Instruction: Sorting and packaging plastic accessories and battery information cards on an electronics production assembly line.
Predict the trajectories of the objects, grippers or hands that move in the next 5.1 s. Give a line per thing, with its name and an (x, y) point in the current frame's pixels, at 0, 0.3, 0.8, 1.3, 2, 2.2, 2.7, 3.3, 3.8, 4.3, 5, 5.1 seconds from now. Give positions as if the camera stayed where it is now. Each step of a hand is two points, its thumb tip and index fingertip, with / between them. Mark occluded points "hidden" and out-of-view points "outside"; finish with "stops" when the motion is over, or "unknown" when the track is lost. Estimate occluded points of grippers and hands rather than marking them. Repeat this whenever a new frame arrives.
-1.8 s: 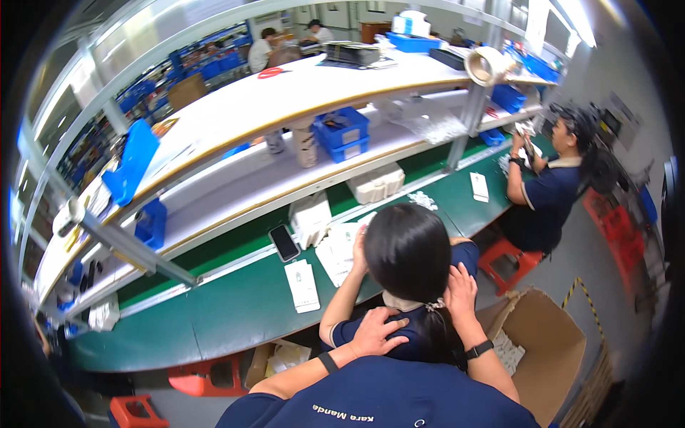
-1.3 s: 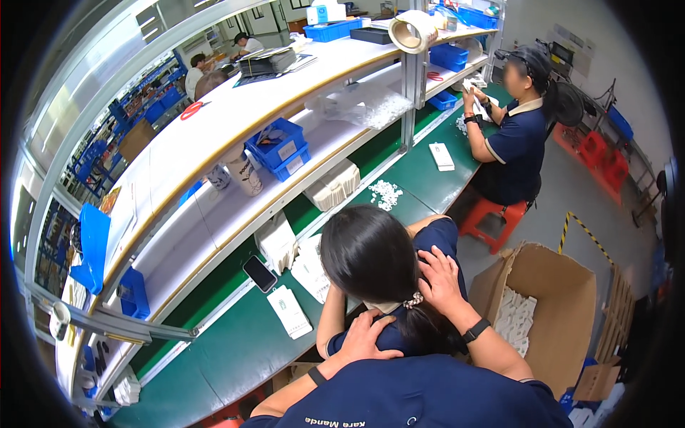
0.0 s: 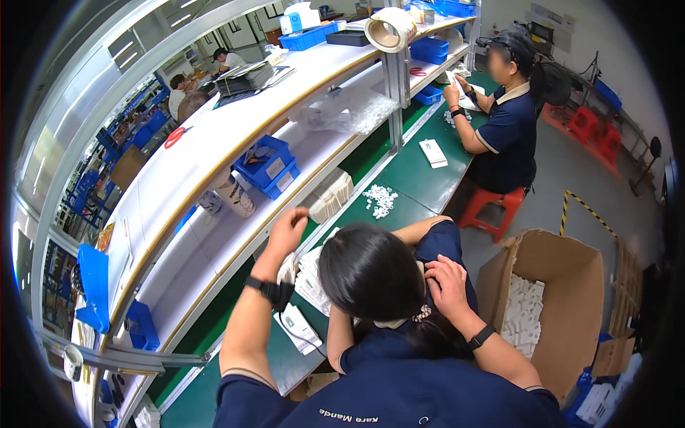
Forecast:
clear plastic bag of white clips: (351, 111) (351, 111) (357, 113) (365, 112) (227, 299) (223, 397) outside hidden outside (180, 406) stops
left hand: (308, 219)/(308, 212) (333, 159)/(326, 137) (345, 138)/(343, 122) (345, 92)/(346, 91) (136, 306)/(139, 289) (155, 414)/(151, 401) outside unknown

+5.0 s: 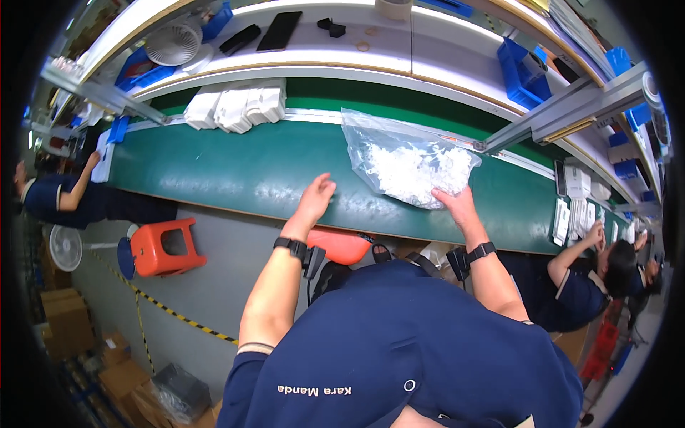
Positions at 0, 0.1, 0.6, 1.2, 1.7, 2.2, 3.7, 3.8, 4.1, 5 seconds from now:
clear plastic bag of white clips: (409, 160) (413, 164) (422, 177) (416, 174) (408, 142) (406, 144) (433, 149) (433, 149) (429, 144) (443, 163)
left hand: (333, 186)/(328, 176) (344, 171)/(339, 162) (367, 154)/(371, 151) (337, 173)/(342, 167) (348, 182)/(351, 178) (375, 180)/(381, 184) (356, 158)/(348, 139) (354, 161)/(348, 144) (377, 178)/(381, 182) (388, 167)/(393, 163)
right hand: (433, 191)/(440, 172) (435, 196)/(442, 179) (443, 205)/(450, 192) (444, 197)/(449, 183) (439, 173)/(447, 151) (442, 173)/(452, 149) (467, 186)/(479, 159) (466, 184)/(478, 158) (463, 180)/(474, 153) (471, 203)/(480, 178)

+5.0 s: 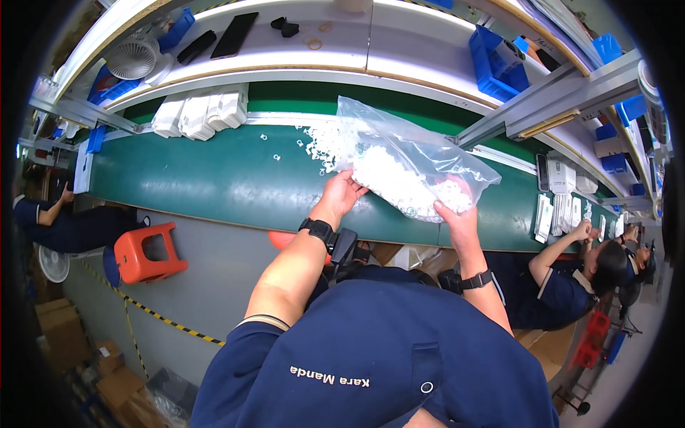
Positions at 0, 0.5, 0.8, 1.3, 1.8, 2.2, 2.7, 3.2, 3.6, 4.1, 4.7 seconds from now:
clear plastic bag of white clips: (409, 163) (423, 188) (424, 183) (369, 160) (207, 167) (160, 159) (135, 149) (122, 147) (117, 148) (129, 143) (128, 142)
left hand: (352, 168)/(359, 164) (366, 190)/(366, 183) (370, 194)/(371, 182) (296, 221)/(295, 191) (157, 284)/(153, 265) (178, 309)/(179, 303) (161, 267)/(162, 263) (136, 191)/(144, 188) (136, 169)/(147, 168) (134, 164)/(142, 162) (132, 164)/(143, 160)
right hand: (436, 206)/(447, 178) (448, 225)/(453, 204) (454, 224)/(457, 203) (417, 201)/(418, 171) (249, 200)/(251, 168) (183, 173)/(187, 153) (149, 152)/(151, 137) (130, 147)/(134, 132) (122, 151)/(127, 136) (119, 152)/(125, 138) (116, 151)/(120, 137)

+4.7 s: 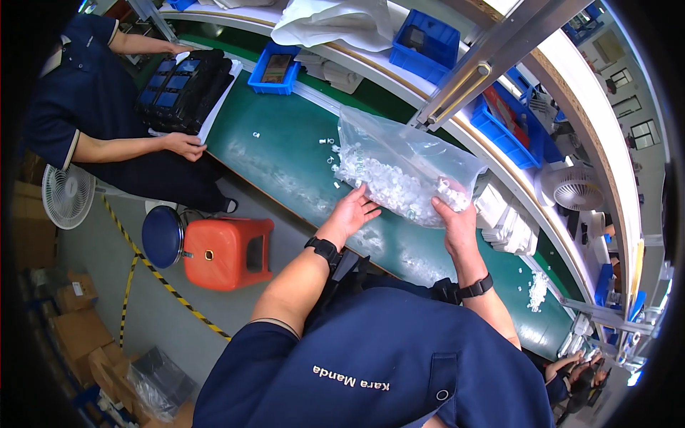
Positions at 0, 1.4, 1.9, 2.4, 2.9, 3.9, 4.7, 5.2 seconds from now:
clear plastic bag of white clips: (405, 169) (419, 166) (433, 174) (432, 184) (420, 173) (436, 205) (449, 239) (468, 271)
pile of white plastic clips: (333, 155) (333, 155) (348, 151) (353, 158) (340, 152) (357, 154) stops
left hand: (360, 184)/(371, 185) (269, 143)/(252, 134) (339, 131)/(337, 120) (349, 140)/(353, 138) (336, 174)/(328, 157) (361, 184)/(364, 174) (392, 216)/(394, 213) (458, 251)/(461, 248)
right hand: (433, 201)/(442, 181) (454, 206)/(463, 186) (461, 219)/(474, 200) (459, 226)/(471, 210) (451, 218)/(463, 197) (459, 238)/(466, 225) (465, 277)/(471, 267) (474, 301)/(475, 288)

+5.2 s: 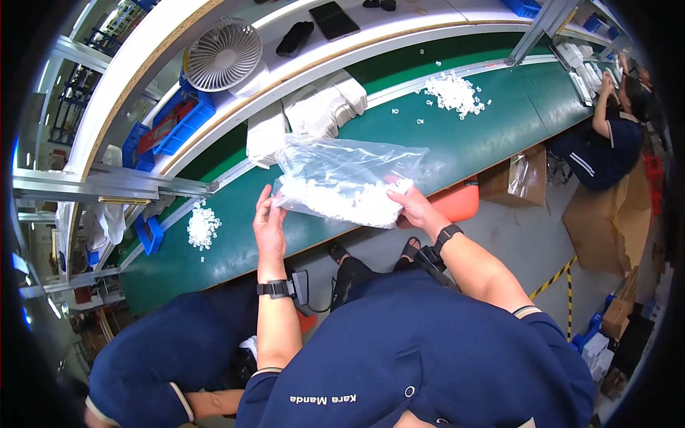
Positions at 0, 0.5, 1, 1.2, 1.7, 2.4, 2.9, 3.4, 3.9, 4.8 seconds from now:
clear plastic bag of white clips: (348, 182) (405, 164) (488, 167) (540, 197) (573, 228) (579, 191) (603, 72) (588, 45) (573, 23) (556, 9)
left hand: (275, 203)/(277, 197) (350, 208)/(360, 200) (452, 176)/(457, 176) (537, 203)/(535, 204) (581, 220)/(586, 217) (523, 201)/(525, 192) (513, 213)/(509, 206) (480, 281)/(477, 279) (497, 287)/(492, 288) (490, 294)/(484, 295)
right hand: (387, 193)/(385, 180) (443, 178)/(427, 171) (491, 191)/(491, 179) (510, 220)/(518, 191) (562, 239)/(557, 232) (587, 199)/(578, 198) (607, 76)/(602, 73) unknown

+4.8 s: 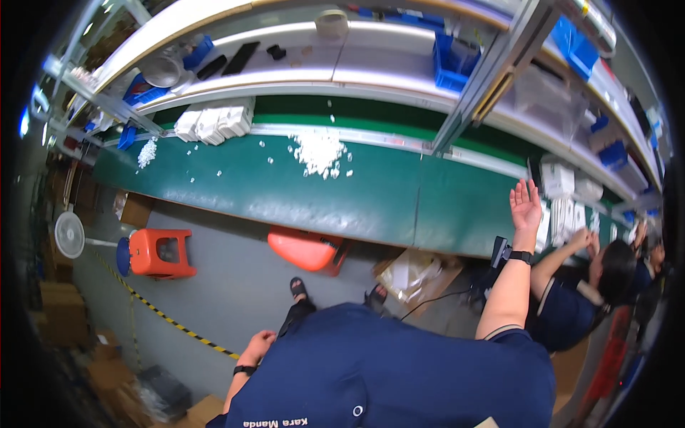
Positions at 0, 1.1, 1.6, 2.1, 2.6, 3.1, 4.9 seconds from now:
red plastic stool: (308, 250) (308, 250) (308, 251) (293, 274) (287, 285) hidden (268, 236)
left hand: (274, 335)/(274, 334) (243, 250)/(246, 249) (274, 210)/(279, 210) (309, 169)/(314, 169) (274, 216)/(278, 214) (266, 219)/(269, 214) (270, 176)/(268, 146)
right hand: (535, 187)/(529, 178) (372, 313)/(370, 309) (364, 264)/(363, 268) (332, 246)/(336, 242) (320, 273)/(323, 268) (339, 247)/(341, 241) (345, 143)/(354, 130)

